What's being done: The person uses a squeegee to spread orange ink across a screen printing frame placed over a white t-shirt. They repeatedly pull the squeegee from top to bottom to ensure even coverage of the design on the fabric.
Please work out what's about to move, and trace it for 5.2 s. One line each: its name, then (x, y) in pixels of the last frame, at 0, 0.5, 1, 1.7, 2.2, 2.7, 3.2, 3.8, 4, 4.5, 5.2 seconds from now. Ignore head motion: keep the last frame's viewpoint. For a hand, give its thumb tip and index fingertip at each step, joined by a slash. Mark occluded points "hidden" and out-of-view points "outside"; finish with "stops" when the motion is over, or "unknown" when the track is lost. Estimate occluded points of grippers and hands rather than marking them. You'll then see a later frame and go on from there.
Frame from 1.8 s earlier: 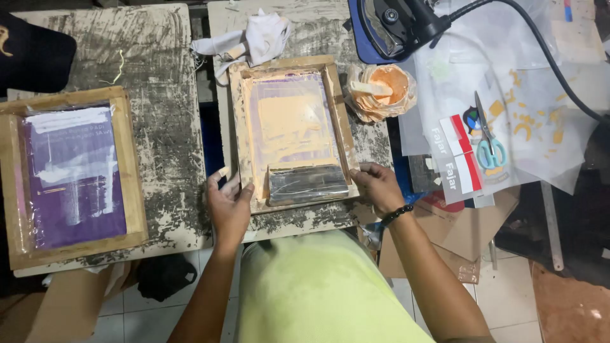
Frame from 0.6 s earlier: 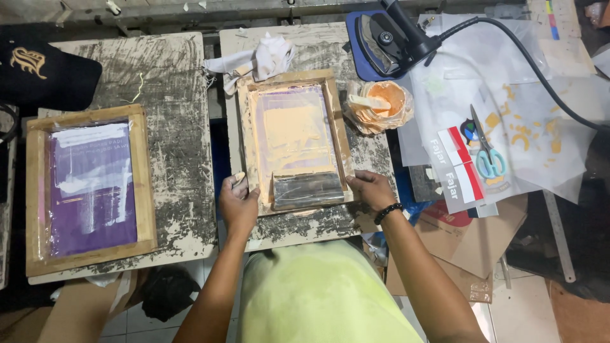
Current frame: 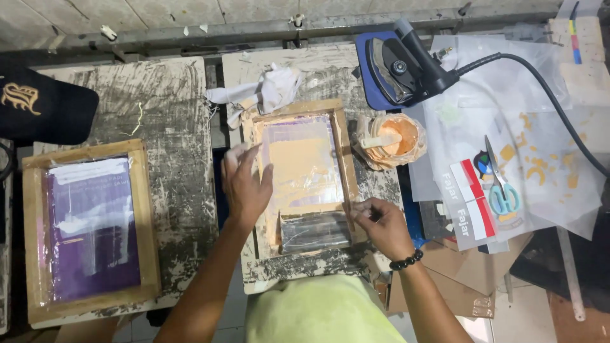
white cloth rag: (267, 91) (272, 88) (234, 126) (237, 217) (241, 214) (247, 215) (247, 226) (250, 230) (253, 235) (261, 237) (261, 239)
metal-handled squeegee: (315, 232) (315, 232) (318, 232) (317, 230) (316, 217) (315, 164) (297, 146) (313, 157) (317, 155) (318, 166) (311, 194)
left hand: (270, 165)/(259, 148) (260, 100)/(265, 100) (250, 131)/(231, 146) (224, 219)/(217, 220) (219, 212)/(221, 221) (237, 208)/(221, 231) (228, 218)/(224, 208) (240, 224)/(238, 243) (243, 232)/(244, 231) (268, 230)/(253, 250) (275, 239)/(256, 253)
right hand: (353, 215)/(352, 209) (362, 212)/(359, 210) (327, 258)/(331, 231) (332, 255)/(319, 236) (328, 231)/(319, 218) (323, 183)/(322, 173) (307, 152)/(299, 150) (317, 161)/(308, 158) (324, 156)/(314, 156) (329, 170)/(324, 169) (319, 206)/(302, 189)

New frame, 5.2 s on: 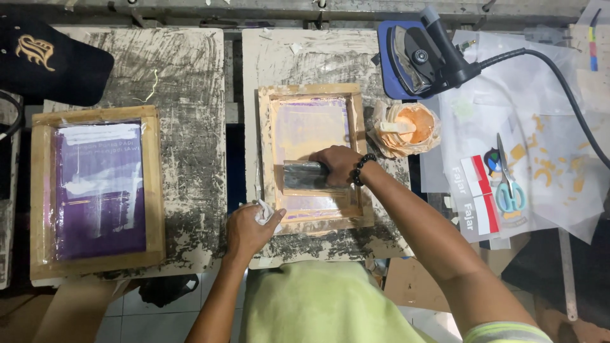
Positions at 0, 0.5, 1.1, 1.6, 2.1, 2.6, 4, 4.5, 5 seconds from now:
metal-handled squeegee: (315, 175) (316, 129) (314, 152) (315, 163) (314, 150) (316, 120) (312, 129) (312, 141) (315, 117)
left hand: (280, 213)/(260, 226) (281, 213)/(261, 226) (280, 214)/(262, 226) (281, 214)/(262, 225) (280, 215)/(263, 227) (280, 215)/(263, 226) (272, 210)/(267, 215) (268, 214)/(262, 214) (280, 215)/(262, 225)
right hand: (325, 185)/(309, 168) (329, 138)/(314, 119) (321, 156)/(314, 149) (315, 171)/(313, 160) (319, 154)/(313, 150) (332, 126)/(324, 122) (328, 137)/(321, 133) (321, 144)/(312, 136) (330, 122)/(322, 117)

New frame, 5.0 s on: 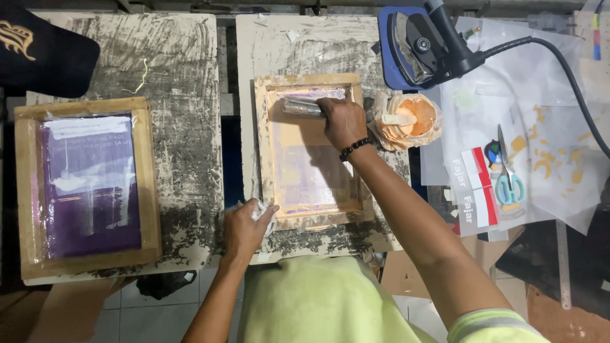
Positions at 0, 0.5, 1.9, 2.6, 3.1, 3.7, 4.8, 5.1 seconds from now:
metal-handled squeegee: (314, 109) (313, 147) (317, 148) (314, 109) (314, 149) (317, 123) (311, 129) (311, 148)
left hand: (278, 210)/(260, 221) (264, 202)/(261, 209) (286, 232)/(256, 209) stops
right hand: (329, 114)/(321, 109) (325, 149)/(318, 149) (332, 151)/(327, 148) (329, 114)/(319, 109) (328, 153)/(324, 154) (330, 127)/(323, 126) (317, 129)/(310, 124) (323, 148)/(317, 145)

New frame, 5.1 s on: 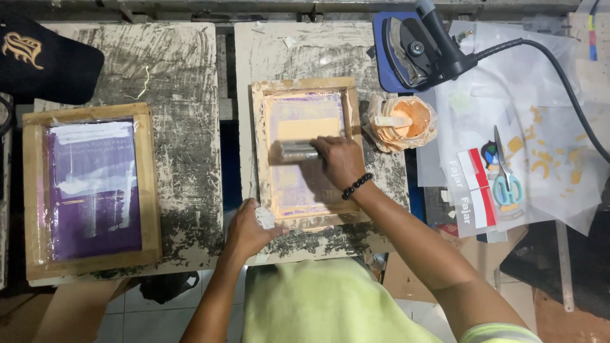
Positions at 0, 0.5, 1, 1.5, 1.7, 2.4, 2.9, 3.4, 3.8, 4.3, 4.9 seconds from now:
metal-handled squeegee: (309, 151) (314, 136) (307, 137) (300, 114) (301, 134) (308, 163) (313, 123) (311, 130) (311, 136) (300, 144) (307, 154)
right hand: (321, 150)/(315, 147) (329, 141)/(321, 142) (313, 141)/(306, 132) (316, 117)/(310, 116) (317, 138)/(311, 137) (318, 162)/(308, 159) (328, 133)/(321, 128) (323, 135)/(313, 128) (323, 141)/(318, 141) (312, 149)/(306, 147) (312, 158)/(307, 152)

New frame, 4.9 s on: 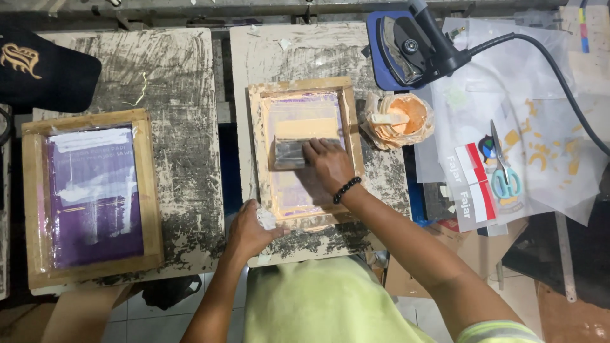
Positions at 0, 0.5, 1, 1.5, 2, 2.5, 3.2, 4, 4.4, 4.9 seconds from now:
metal-handled squeegee: (305, 152) (310, 116) (314, 133) (311, 133) (299, 143) (308, 135) (309, 111) (310, 130) (308, 139) (293, 124)
right hand: (310, 157)/(305, 151) (329, 125)/(322, 118) (328, 143)/(322, 137) (326, 139)/(321, 137) (312, 148)/(306, 148) (314, 139)/(307, 131) (318, 119)/(318, 112) (315, 138)/(315, 132) (318, 146)/(317, 139) (301, 134)/(304, 124)

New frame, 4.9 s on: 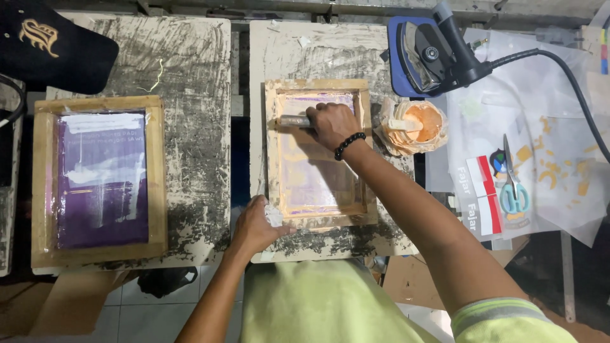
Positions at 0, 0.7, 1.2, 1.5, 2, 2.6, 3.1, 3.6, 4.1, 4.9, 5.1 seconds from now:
metal-handled squeegee: (306, 122) (315, 135) (319, 110) (322, 146) (318, 132) (311, 108) (311, 162) (318, 149) (321, 131) (318, 151) (318, 108)
right hand: (313, 133)/(317, 123) (316, 141)/(315, 135) (320, 116)/(323, 108) (325, 157)/(328, 148) (318, 139)/(317, 131) (312, 115)/(315, 108) (316, 172)/(317, 162) (320, 160)/(320, 150) (325, 142)/(329, 135) (323, 160)/(323, 151) (318, 118)/(321, 111)

